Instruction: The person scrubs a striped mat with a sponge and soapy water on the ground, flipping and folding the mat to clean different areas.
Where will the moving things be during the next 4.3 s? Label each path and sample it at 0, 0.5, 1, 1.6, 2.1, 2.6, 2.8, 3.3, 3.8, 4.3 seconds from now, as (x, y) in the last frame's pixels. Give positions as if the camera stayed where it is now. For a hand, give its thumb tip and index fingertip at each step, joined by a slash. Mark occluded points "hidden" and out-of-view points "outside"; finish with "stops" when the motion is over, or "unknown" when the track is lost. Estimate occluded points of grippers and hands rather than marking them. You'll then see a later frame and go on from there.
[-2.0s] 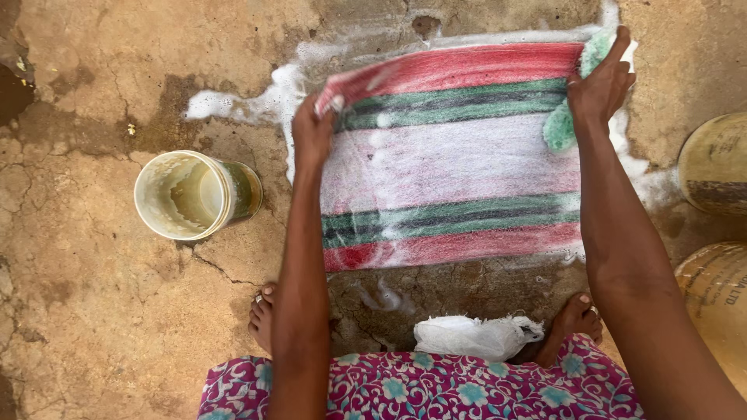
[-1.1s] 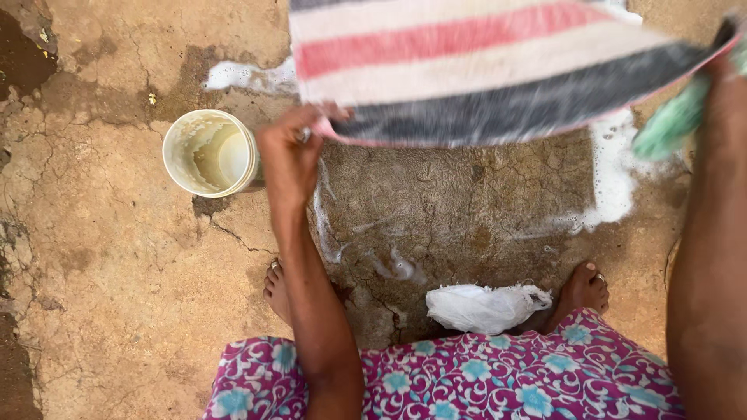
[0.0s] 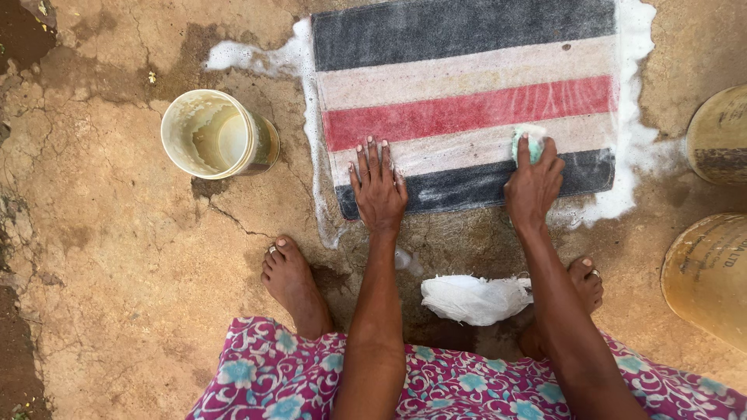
green mesh scrubbing sponge: (528, 161) (494, 183) (429, 215) (454, 221) (574, 187) (478, 183) (557, 175) (427, 178) (517, 165) (498, 157)
right hand: (518, 169)/(517, 136) (505, 190)/(491, 155) (441, 220)/(422, 198) (458, 217)/(455, 180) (571, 171)/(578, 143) (483, 181)/(468, 152) (557, 168)/(563, 132) (446, 183)/(426, 149) (518, 149)/(525, 118) (508, 153)/(501, 120)

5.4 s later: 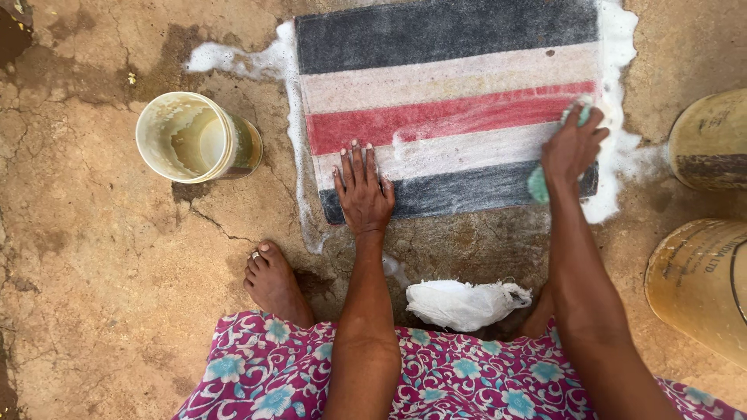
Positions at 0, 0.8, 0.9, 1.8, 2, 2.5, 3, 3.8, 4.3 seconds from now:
green mesh scrubbing sponge: (557, 152) (555, 133) (525, 139) (480, 129) (418, 129) (504, 122) (525, 105) (528, 89) (551, 86)
left hand: (381, 176)/(367, 147) (377, 177)/(363, 145) (378, 175)/(364, 145) (377, 168)/(361, 138) (376, 137)/(371, 111) (375, 134)/(384, 92) (358, 123)/(383, 92) stops
right hand: (560, 136)/(571, 103) (557, 104)/(565, 79) (530, 117)/(537, 87) (481, 105)/(487, 79) (431, 126)/(419, 100) (511, 98)/(515, 68) (527, 90)/(527, 63) (535, 80)/(529, 51) (542, 68)/(542, 57)

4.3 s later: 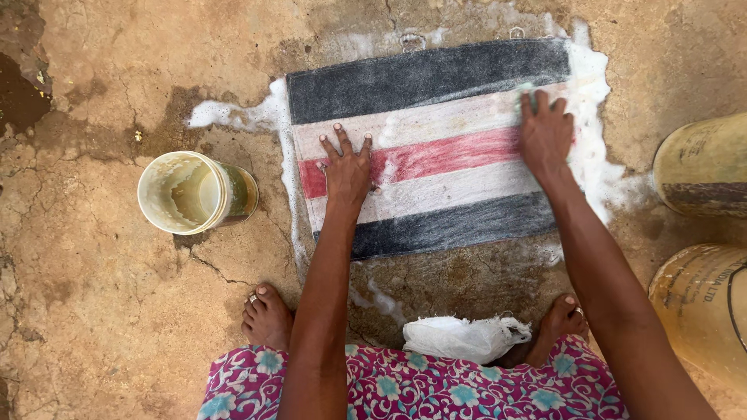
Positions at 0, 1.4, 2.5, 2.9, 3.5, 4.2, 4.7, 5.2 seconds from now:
green mesh scrubbing sponge: (532, 123) (462, 113) (454, 111) (462, 81) (398, 104) (500, 106) (493, 129) (519, 136)
left hand: (349, 166)/(370, 137) (347, 168)/(362, 132) (352, 176)/(366, 130) (359, 182)/(365, 132) (334, 167)/(365, 131) (356, 184)/(362, 132) (353, 181)/(359, 130) (340, 172)/(360, 131)
right hand: (521, 108)/(522, 98) (471, 113)/(457, 87) (454, 82)/(459, 66) (468, 77)/(459, 53) (407, 94)/(401, 82) (509, 90)/(497, 71) (504, 113)/(498, 91) (518, 129)/(516, 116)

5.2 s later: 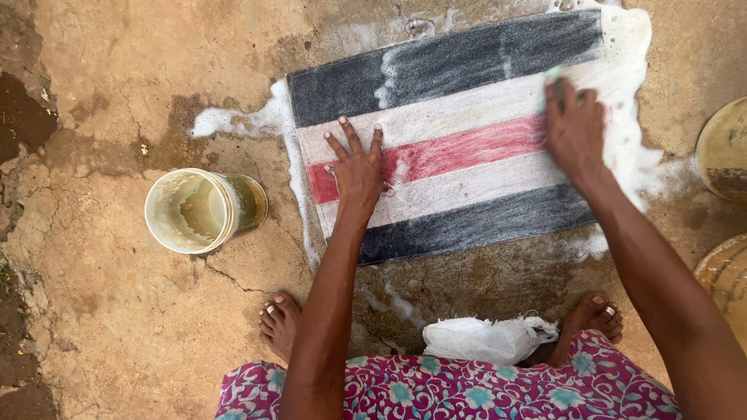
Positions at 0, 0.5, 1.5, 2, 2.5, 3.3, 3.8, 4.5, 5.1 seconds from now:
green mesh scrubbing sponge: (557, 111) (594, 105) (443, 156) (461, 173) (342, 197) (357, 245) (401, 259) (386, 212) (400, 195)
left hand: (362, 172)/(378, 127) (369, 180)/(376, 129) (452, 159)/(466, 124) (465, 176)/(469, 149) (355, 199)/(346, 172) (375, 252)/(365, 223) (406, 264)/(405, 240) (396, 219)/(394, 195) (404, 202)/(409, 173)
right hand: (556, 104)/(553, 88) (598, 103)/(582, 70) (529, 144)/(528, 125) (529, 154)/(525, 128) (529, 153)/(524, 132) (538, 157)/(528, 139) (538, 152)/(529, 133) (461, 182)/(465, 155) (462, 180)/(469, 149)

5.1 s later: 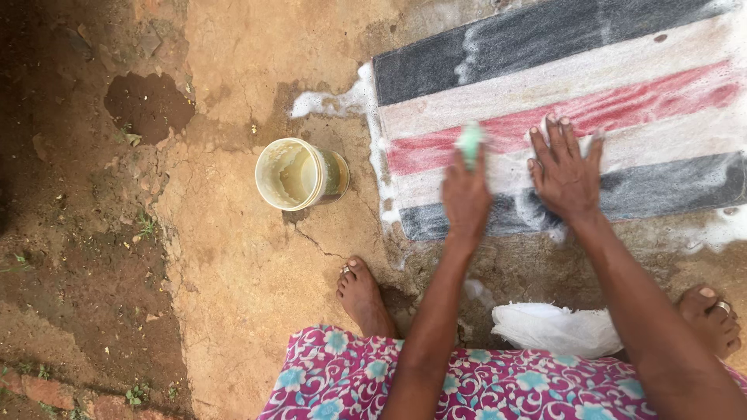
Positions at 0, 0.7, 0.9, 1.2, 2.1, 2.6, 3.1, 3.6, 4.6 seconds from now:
green mesh scrubbing sponge: (467, 163) (421, 127) (482, 128) (412, 111) (360, 90) (516, 81) (328, 130) stops
left hand: (471, 172)/(478, 142) (434, 136)/(434, 107) (484, 133)/(502, 100) (417, 118)/(422, 87) (369, 97)/(366, 62) (521, 91)/(546, 53) (422, 98)/(425, 57) (458, 58)/(419, 40) (455, 67)/(429, 38)
right hand: (537, 152)/(547, 119) (616, 98)/(643, 64) (551, 111)/(570, 76) (542, 122)/(543, 89) (541, 127)/(541, 95) (540, 128)/(543, 95) (508, 77)/(526, 39) (592, 20)/outside (565, 25)/outside

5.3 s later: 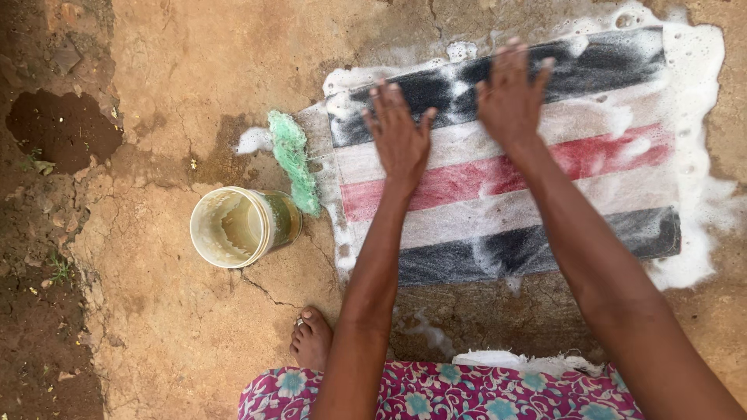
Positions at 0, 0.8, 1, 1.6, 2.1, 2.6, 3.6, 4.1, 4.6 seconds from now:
left hand: (422, 110)/(384, 90) (406, 126)/(381, 98) (390, 122)/(359, 102) (392, 147)/(364, 126) (394, 166)/(374, 142) (436, 179)/(417, 150) (410, 201)/(385, 179) (413, 211)/(391, 183) (411, 213)/(390, 186)
right hand: (483, 79)/(507, 45) (524, 82)/(539, 46) (561, 69)/(593, 40) (575, 101)/(599, 69) (560, 128)/(574, 99) (484, 171)/(484, 139) (514, 169)/(533, 140) (589, 181)/(610, 154) (473, 215)/(479, 185)

